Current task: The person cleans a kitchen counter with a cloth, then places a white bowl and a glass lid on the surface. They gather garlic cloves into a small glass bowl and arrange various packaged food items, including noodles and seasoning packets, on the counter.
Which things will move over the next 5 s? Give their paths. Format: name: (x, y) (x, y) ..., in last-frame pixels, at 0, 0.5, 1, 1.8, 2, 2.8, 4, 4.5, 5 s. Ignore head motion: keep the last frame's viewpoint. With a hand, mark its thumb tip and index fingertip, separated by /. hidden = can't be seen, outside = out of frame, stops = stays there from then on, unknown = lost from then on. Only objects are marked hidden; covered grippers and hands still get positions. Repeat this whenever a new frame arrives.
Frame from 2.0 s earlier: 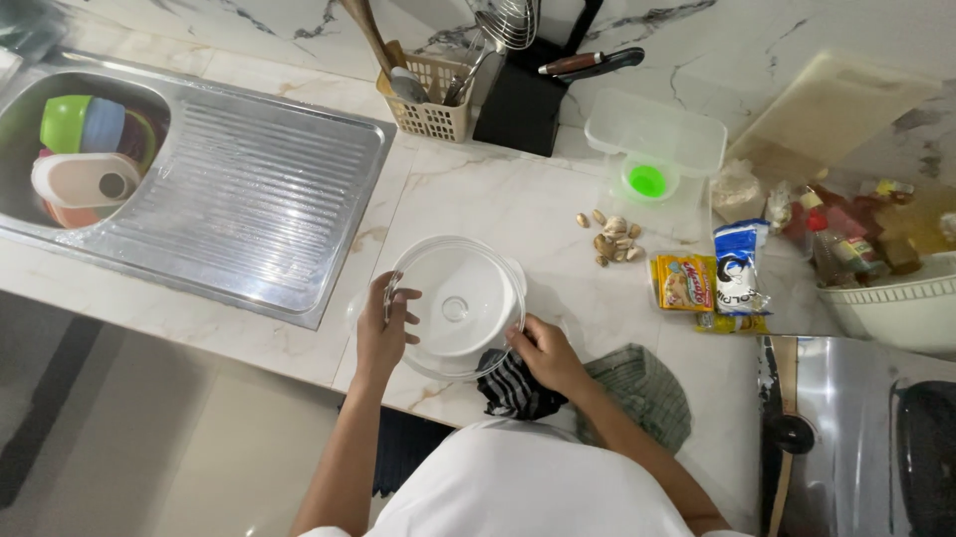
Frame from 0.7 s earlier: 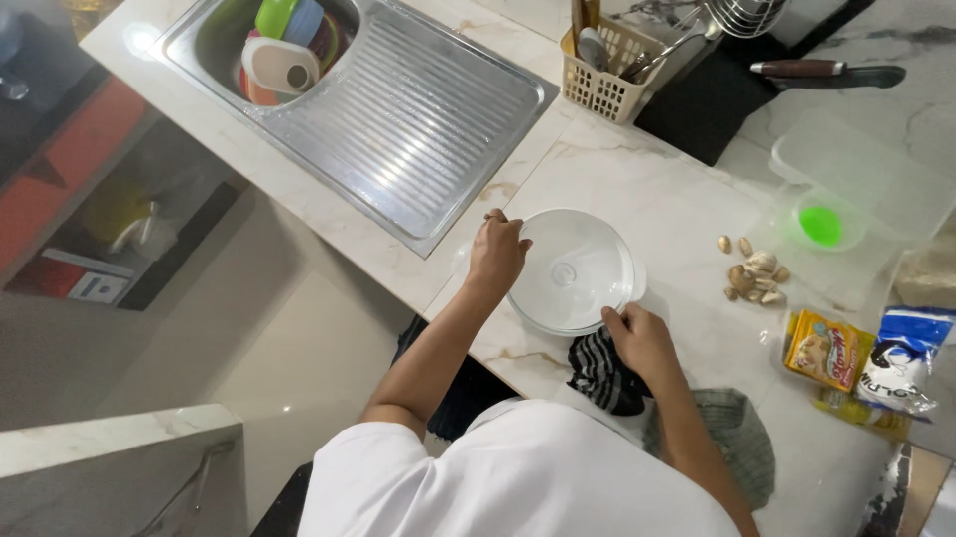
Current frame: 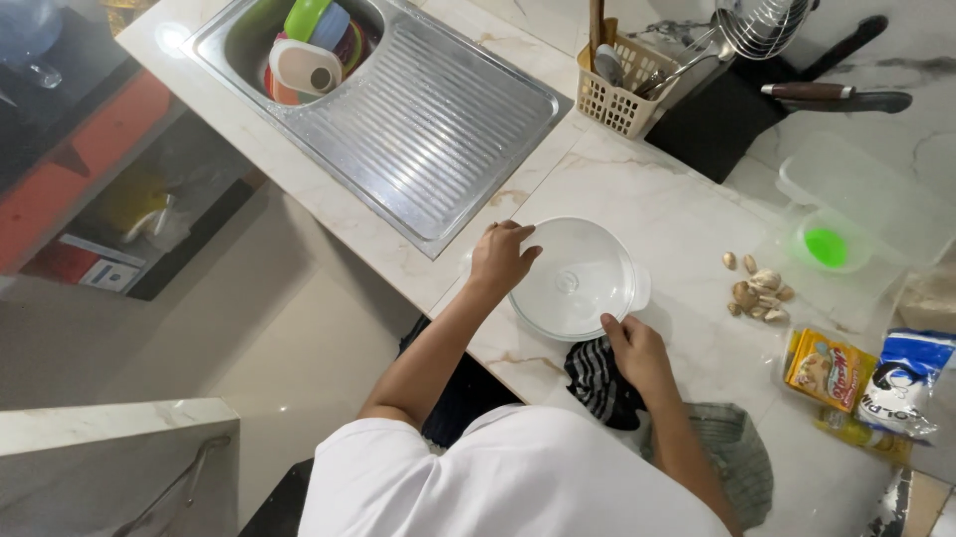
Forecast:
round glass lid: (568, 279) (570, 281) (572, 281) (580, 264) (580, 264) (589, 270) (708, 251) (743, 279) (606, 269)
black striped cloth: (602, 382) (600, 383) (600, 384) (678, 361) (645, 372) (617, 361) (697, 355) (714, 377) (615, 357)
small clear bowl: hidden hidden hidden hidden hidden hidden (520, 323) (549, 311) (572, 302)
left hand: (536, 251)/(533, 231) (527, 246)/(534, 231) (526, 248)/(534, 233) (531, 226)/(522, 207) (478, 232)/(483, 222) (476, 261)/(475, 243) (530, 342)/(534, 280) (568, 275)/(597, 273) (555, 242)/(560, 239)
right hand: (605, 316)/(619, 344) (601, 322)/(618, 349) (606, 318)/(617, 337) (722, 314)/(717, 325) (663, 315)/(672, 323) (636, 304)/(636, 318) (756, 316)/(742, 302) (787, 346)/(764, 331) (654, 309)/(642, 308)

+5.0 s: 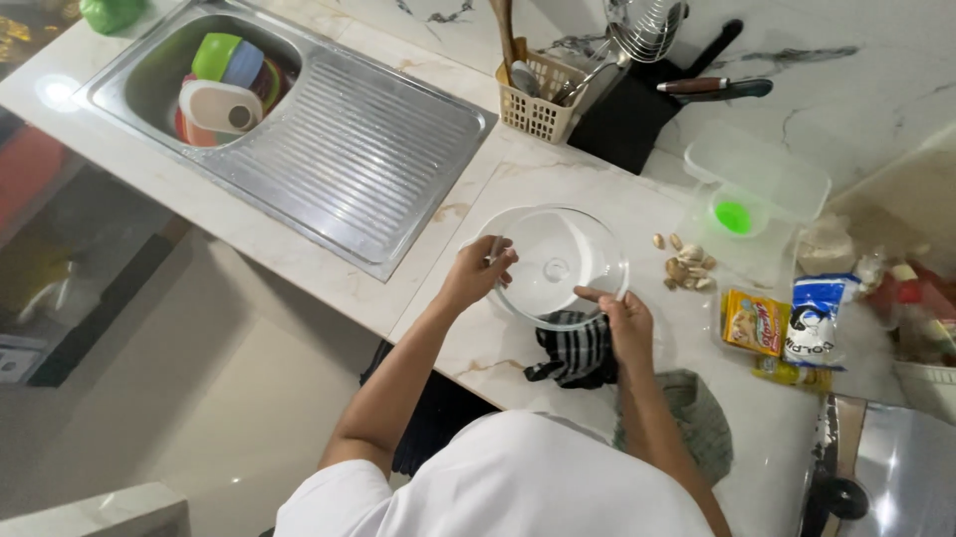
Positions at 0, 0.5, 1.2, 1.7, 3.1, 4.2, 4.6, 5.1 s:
round glass lid: (557, 268) (497, 223) (541, 245) (536, 262) (540, 263) (541, 265) (535, 261) (535, 259)
black striped cloth: (577, 351) (617, 335) (677, 391) (577, 374) (574, 362) (576, 367) (583, 356) (578, 353)
small clear bowl: (530, 302) (545, 295) (662, 327) stops
left hand: (506, 249)/(511, 246) (437, 227)/(445, 218) (492, 228)/(497, 218) (489, 238)/(496, 230) (497, 242)/(489, 233) (514, 252)/(508, 218) (559, 326)/(569, 285) (556, 319)/(564, 288)
right hand: (605, 300)/(594, 300) (562, 292)/(559, 282) (683, 335)/(684, 332) (580, 303)/(588, 319) (573, 297)/(590, 314) (588, 304)/(597, 323) (550, 369)/(560, 340) (551, 349)/(561, 332)

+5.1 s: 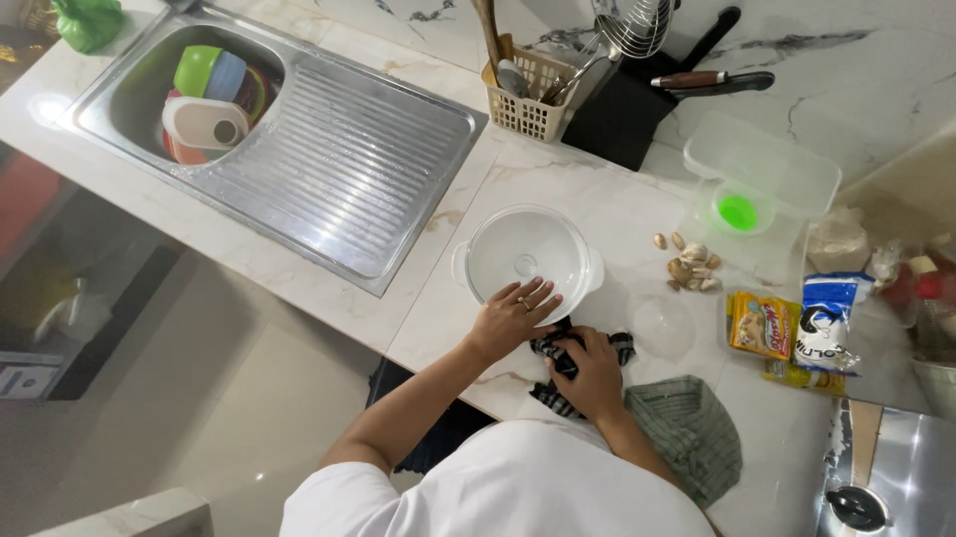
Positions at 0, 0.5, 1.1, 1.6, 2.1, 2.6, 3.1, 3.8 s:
round glass lid: (527, 264) (549, 213) (561, 193) (577, 200) stops
white bowl with handles: (527, 265) (550, 215) (561, 196) (577, 202) stops
black striped cloth: (577, 362) (573, 355) (574, 351) (567, 318) (551, 328) (746, 384) (680, 355) (661, 344)
small clear bowl: (662, 325) (662, 325) (662, 325) (662, 325) (662, 325) (689, 325) (675, 354) (637, 329)
left hand: (552, 327)/(558, 295) (570, 274)/(579, 245) (575, 271)/(587, 231) (474, 323)/(476, 311) (493, 327)/(499, 315) (676, 332)/(677, 329) (651, 332)/(645, 349) (603, 297)/(632, 301)
right hand: (549, 360)/(557, 342) (549, 359)/(557, 342) (548, 360)/(558, 341) (536, 320)/(547, 286) (566, 324)/(569, 325) (796, 390)/(787, 387) (711, 329)/(704, 314) (686, 356)/(702, 344)

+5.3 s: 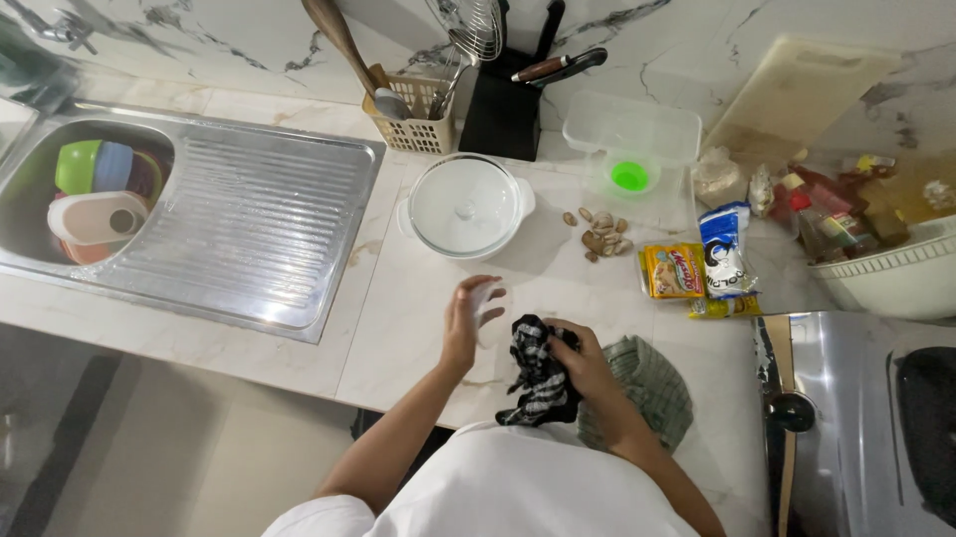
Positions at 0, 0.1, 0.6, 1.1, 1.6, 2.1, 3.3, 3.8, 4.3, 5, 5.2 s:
small clear bowl: (482, 303) (476, 315) (502, 329) (511, 315) (515, 314) (515, 316) (506, 318) (508, 316) (516, 319) stops
green checked cloth: (642, 391) (642, 391) (642, 391) (642, 391) (642, 391) (684, 418) (707, 415) stops
brown ginger piece: (592, 242) (592, 242) (594, 239) (563, 275) (519, 323) (518, 325) (515, 325) (515, 325) hidden hidden hidden
garlic bulb: (602, 222) (602, 222) (602, 222) (602, 222) (602, 222) (602, 222) (591, 252) (524, 303) (514, 332) stops
garlic clove: hidden hidden hidden (593, 240) (593, 240) (593, 240) (593, 240) (593, 240) (593, 240) (607, 254) (597, 256)
left hand: (466, 293)/(491, 281) (442, 290)/(474, 281) (464, 299)/(507, 294) (475, 285)/(520, 278) (480, 288)/(524, 283) (478, 287)/(526, 286) stops
right hand: (551, 340)/(543, 329) (537, 340)/(541, 329) (578, 260)/(582, 233) (560, 280)/(554, 265) (577, 327)/(584, 301) (698, 404)/(713, 398) (572, 272)/(572, 253) (515, 301)/(520, 285) (620, 346)/(629, 327) (602, 280)/(601, 253) (597, 279)/(591, 259)

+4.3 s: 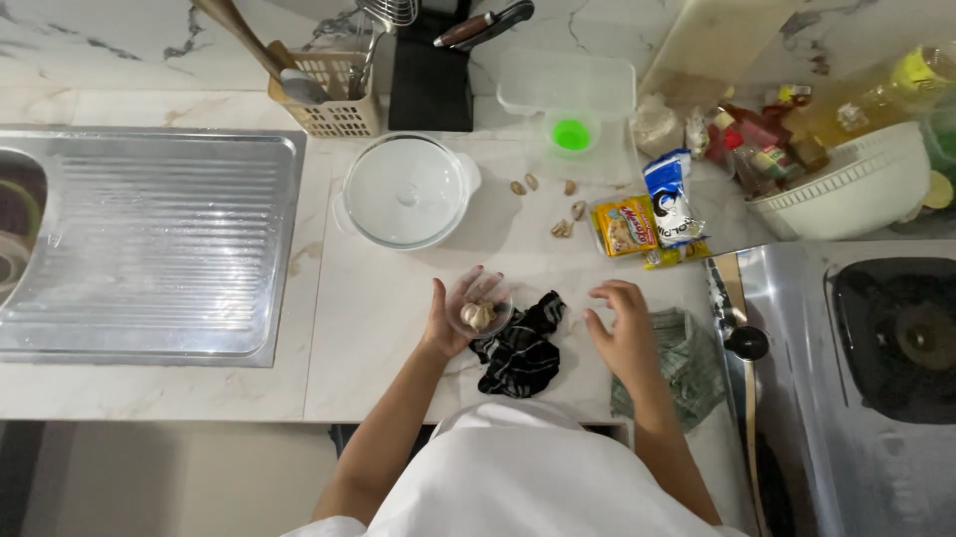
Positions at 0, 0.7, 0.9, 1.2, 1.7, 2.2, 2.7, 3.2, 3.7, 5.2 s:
small clear bowl: (478, 306) (479, 305) (478, 303) (484, 304) (480, 305) (479, 302) (479, 305) (477, 305) (480, 304) (428, 315)
garlic bulb: (476, 313) (475, 315) (475, 314) (480, 316) (475, 314) (474, 311) (475, 314) (471, 314) (475, 313) (425, 318)
garlic clove: (562, 228) (562, 226) (551, 228) (518, 263) (468, 297) (466, 292) hidden hidden hidden hidden
garlic clove: (578, 209) (578, 209) (578, 209) (578, 209) (577, 205) (555, 234) (475, 294) hidden hidden hidden
few loose garlic cloves: (524, 185) (524, 185) (524, 185) (524, 185) (524, 185) (524, 185) (524, 185) (524, 185) (514, 182) (434, 314)
left hand: (431, 279)/(481, 267) (427, 280)/(481, 267) (424, 280)/(479, 266) (432, 282)/(486, 269) (431, 280)/(482, 268) (431, 277)/(481, 265) (435, 277)/(485, 270) (431, 280)/(479, 268) (433, 274)/(483, 265) (400, 296)/(431, 281)
right hand: (585, 313)/(592, 293) (556, 247)/(551, 221) (551, 247)/(542, 227) (540, 255)/(530, 251) (550, 241)/(545, 212) (546, 243)/(544, 236) (473, 299)/(469, 291) (527, 204)/(544, 175) (499, 187)/(508, 180) (521, 298)/(530, 305)

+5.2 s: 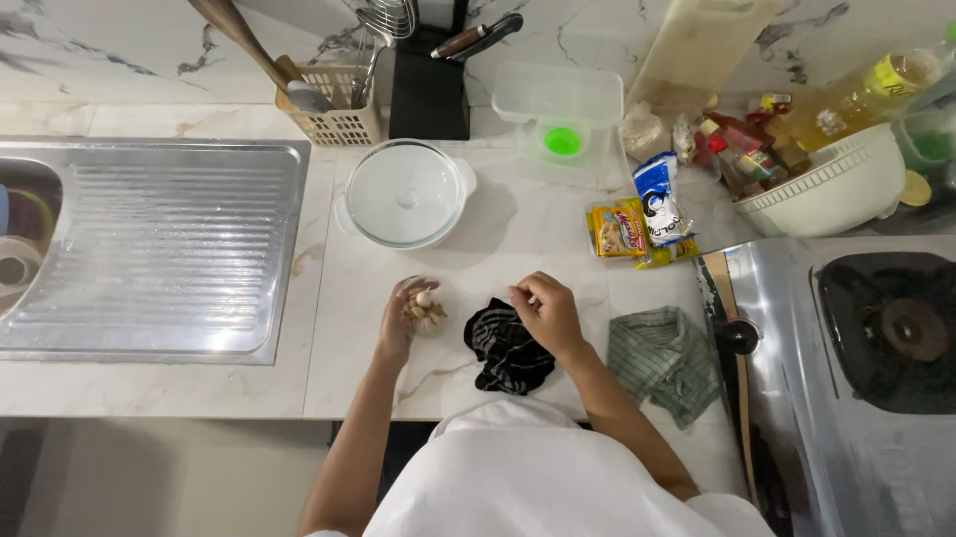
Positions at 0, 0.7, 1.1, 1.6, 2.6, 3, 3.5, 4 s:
clear rectangular plastic container: (571, 161) (571, 161) (571, 161) (571, 161) (572, 161) (582, 157) (652, 177) (579, 267)
plastic bag of beige grains: (644, 133) (644, 133) (644, 133) (644, 133) (644, 133) (644, 133) (634, 168) (554, 233)
left hand: (395, 291)/(425, 278) (396, 292)/(408, 284) (397, 294)/(398, 282) (389, 296)/(387, 284) (408, 303)/(412, 297) (415, 305)/(420, 298) (423, 311)/(431, 304) (474, 311)/(481, 299)
right hand: (510, 290)/(519, 297) (557, 282)/(562, 291) (565, 281)/(570, 289) (593, 243)/(592, 253) (619, 184)/(632, 181) (627, 177)/(628, 177) (637, 204)/(640, 197) (599, 292)/(593, 284)

